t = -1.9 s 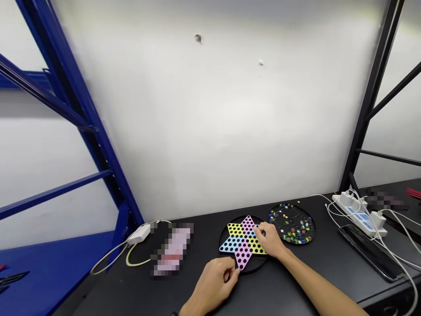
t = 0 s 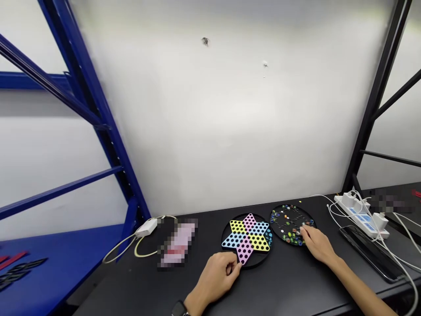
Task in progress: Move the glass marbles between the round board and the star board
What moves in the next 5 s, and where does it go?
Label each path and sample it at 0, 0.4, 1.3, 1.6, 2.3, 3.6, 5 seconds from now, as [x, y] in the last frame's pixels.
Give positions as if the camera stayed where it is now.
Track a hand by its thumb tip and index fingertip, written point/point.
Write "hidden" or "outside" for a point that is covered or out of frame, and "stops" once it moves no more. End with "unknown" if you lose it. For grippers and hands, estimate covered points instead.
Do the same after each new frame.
right hand: [302, 228]/[303, 239] [306, 227]/[301, 238] [300, 234]/[302, 242] [298, 232]/[303, 244] [318, 230]/[325, 243] [316, 215]/[318, 218] [300, 229]/[306, 233]

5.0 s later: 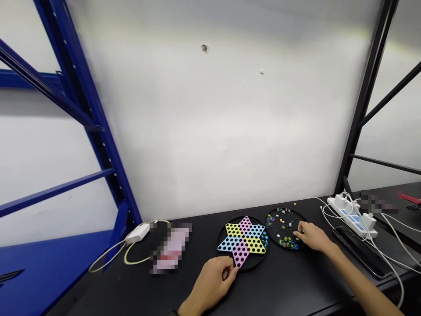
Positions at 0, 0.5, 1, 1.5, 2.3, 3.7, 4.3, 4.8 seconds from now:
red glass marbles: hidden [302, 225] hidden hidden [304, 217] hidden hidden hidden
right hand: [295, 231]/[301, 234] [299, 209]/[300, 221] [283, 244]/[283, 244] [289, 238]/[289, 241] [300, 204]/[298, 211] [245, 226]/[256, 239] [238, 260]/[242, 264] [243, 286]/[236, 263]

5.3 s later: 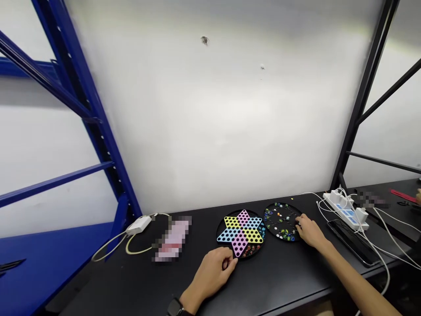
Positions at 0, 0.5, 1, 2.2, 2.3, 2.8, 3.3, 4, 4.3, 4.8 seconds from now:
white glass marbles: hidden [303, 219] hidden [294, 208] hidden hidden hidden [296, 211] [286, 215] [274, 217]
right hand: [299, 224]/[296, 222] [301, 207]/[297, 208] [290, 226]/[296, 230] [291, 196]/[291, 204] [288, 199]/[290, 207] [279, 197]/[279, 203] [268, 210]/[272, 212] [294, 198]/[291, 201] [289, 205]/[283, 203] [276, 209]/[269, 203]

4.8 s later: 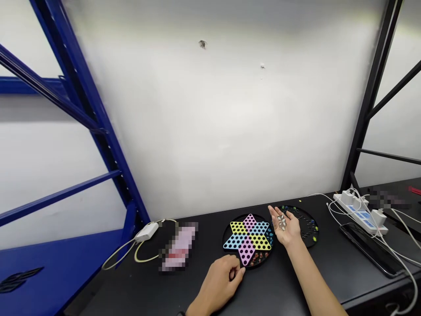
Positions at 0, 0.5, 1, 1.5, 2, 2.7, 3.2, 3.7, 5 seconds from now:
white glass marbles: [282, 221] [280, 222] hidden hidden hidden hidden hidden [237, 256] [237, 256]
left hand: [241, 268]/[234, 280] [241, 270]/[233, 281] [235, 260]/[227, 277] [227, 256]/[221, 278] [228, 257]/[222, 278] [229, 256]/[222, 277] [232, 256]/[224, 275] [238, 256]/[231, 270] [239, 259]/[231, 274]
right hand: [284, 213]/[277, 207] [281, 214]/[277, 208] [251, 217]/[252, 230] [226, 238]/[230, 246] [225, 250]/[226, 249] [221, 259]/[223, 253] [236, 253]/[235, 251] [314, 222]/[309, 221] [299, 235]/[301, 239]

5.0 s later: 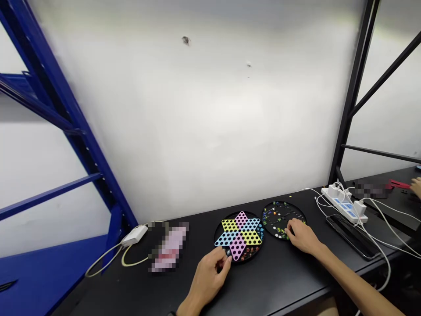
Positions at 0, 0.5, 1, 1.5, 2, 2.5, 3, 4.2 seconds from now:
dark blue glass marbles: hidden hidden [296, 219] [294, 218] [291, 217] [279, 211] [270, 205] hidden
left hand: [229, 255]/[221, 269] [230, 255]/[222, 270] [230, 255]/[222, 270] [230, 256]/[222, 271] [231, 256]/[222, 271] [208, 252]/[212, 258] [211, 251]/[214, 260] [215, 250]/[215, 264]
right hand: [288, 228]/[290, 232] [289, 229]/[290, 234] [296, 208]/[296, 217] [286, 229]/[292, 235] [288, 201]/[287, 212] [265, 211]/[268, 213] [267, 201]/[268, 207] unknown

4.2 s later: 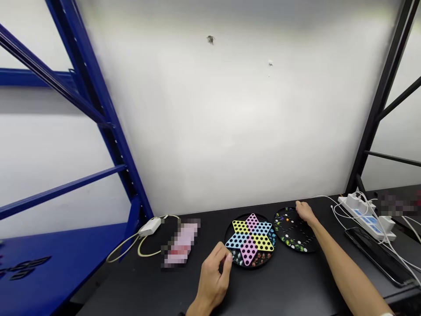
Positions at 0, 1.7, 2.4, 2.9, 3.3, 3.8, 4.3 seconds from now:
left hand: [228, 253]/[228, 267] [233, 259]/[229, 277] [231, 262]/[230, 278] [232, 259]/[229, 277] [234, 259]/[231, 278] stops

